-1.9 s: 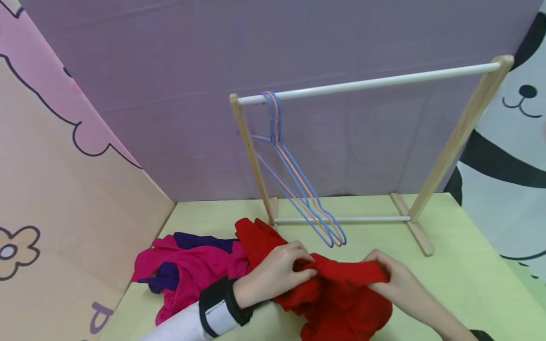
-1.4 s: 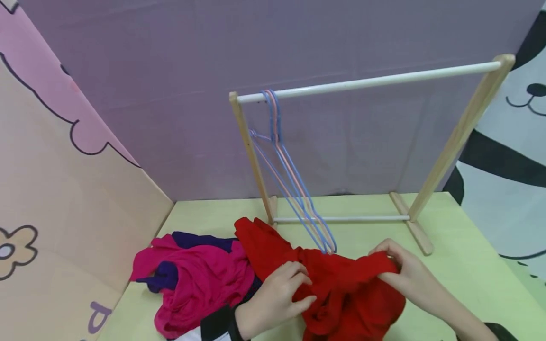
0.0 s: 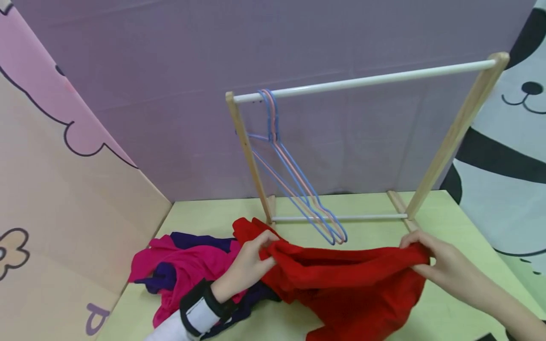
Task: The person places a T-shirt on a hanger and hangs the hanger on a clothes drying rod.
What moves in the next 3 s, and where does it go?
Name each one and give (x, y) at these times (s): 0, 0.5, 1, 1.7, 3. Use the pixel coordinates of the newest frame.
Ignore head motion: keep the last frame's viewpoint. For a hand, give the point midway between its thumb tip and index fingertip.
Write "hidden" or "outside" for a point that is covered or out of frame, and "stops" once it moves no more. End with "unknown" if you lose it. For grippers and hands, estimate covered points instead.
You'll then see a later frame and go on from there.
red T-shirt: (346, 282) (347, 275) (340, 288) (309, 291) (307, 294)
blue wire hanger: (286, 158) (286, 158) (286, 158) (286, 158) (295, 144)
left hand: (283, 249) (274, 240) (282, 269) (283, 259) (280, 267)
right hand: (405, 257) (410, 241) (393, 261) (353, 225) (332, 169)

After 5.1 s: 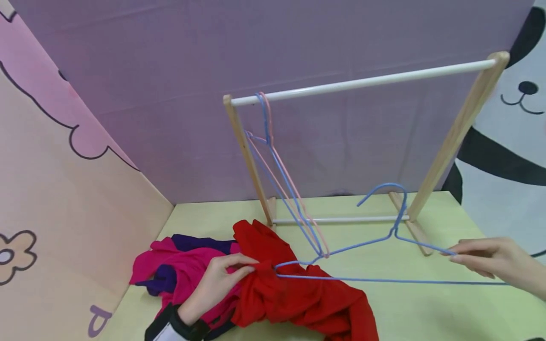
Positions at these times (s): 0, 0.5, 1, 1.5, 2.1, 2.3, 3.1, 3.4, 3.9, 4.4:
red T-shirt: (304, 297) (304, 301) (306, 304) (309, 303) (303, 303) (299, 301) (288, 303) (287, 304) (277, 292) (285, 288)
blue wire hanger: (392, 248) (381, 252) (374, 253) (330, 276) (293, 271) (290, 268) (278, 274) (276, 274) (263, 264) (253, 255)
left hand: (259, 266) (272, 264) (274, 290) (278, 287) (282, 274) (284, 269) (272, 278) (271, 280) (258, 265) (248, 263)
right hand: (453, 256) (436, 257) (427, 260) (388, 279) (342, 285) (336, 285) (344, 272) (312, 273) (328, 289) (362, 288)

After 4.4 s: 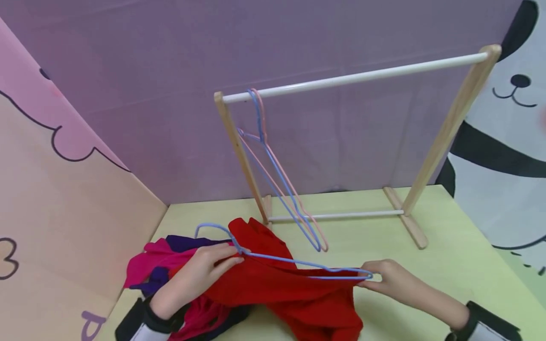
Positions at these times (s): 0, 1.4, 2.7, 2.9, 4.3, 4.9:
red T-shirt: (282, 287) (299, 290) (322, 292) (327, 290) hidden (420, 218)
blue wire hanger: (249, 255) (275, 253) (310, 267) (316, 264) hidden (450, 144)
left hand: (244, 263) (271, 256) (308, 269) (311, 268) (292, 277) (282, 283)
right hand: (359, 284) (361, 258) (359, 282) (364, 281) unknown

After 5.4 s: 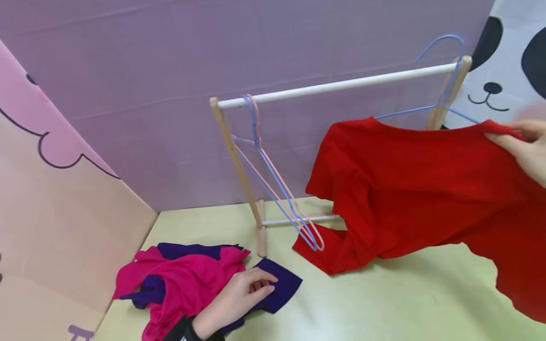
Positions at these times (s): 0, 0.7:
red T-shirt: (427, 188) (416, 194)
blue wire hanger: (441, 109) (422, 125)
right hand: (490, 129) (461, 151)

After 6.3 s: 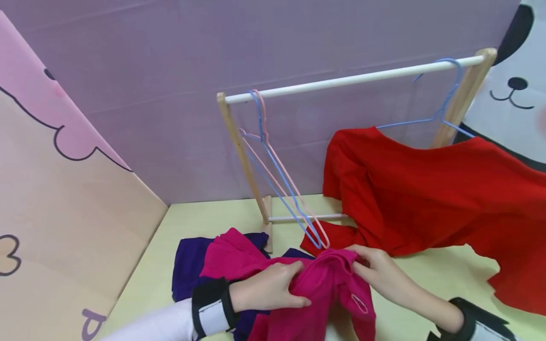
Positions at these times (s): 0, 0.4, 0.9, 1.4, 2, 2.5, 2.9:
magenta T-shirt: hidden (313, 288) (312, 280) (307, 284) (302, 291) (301, 293) (300, 297)

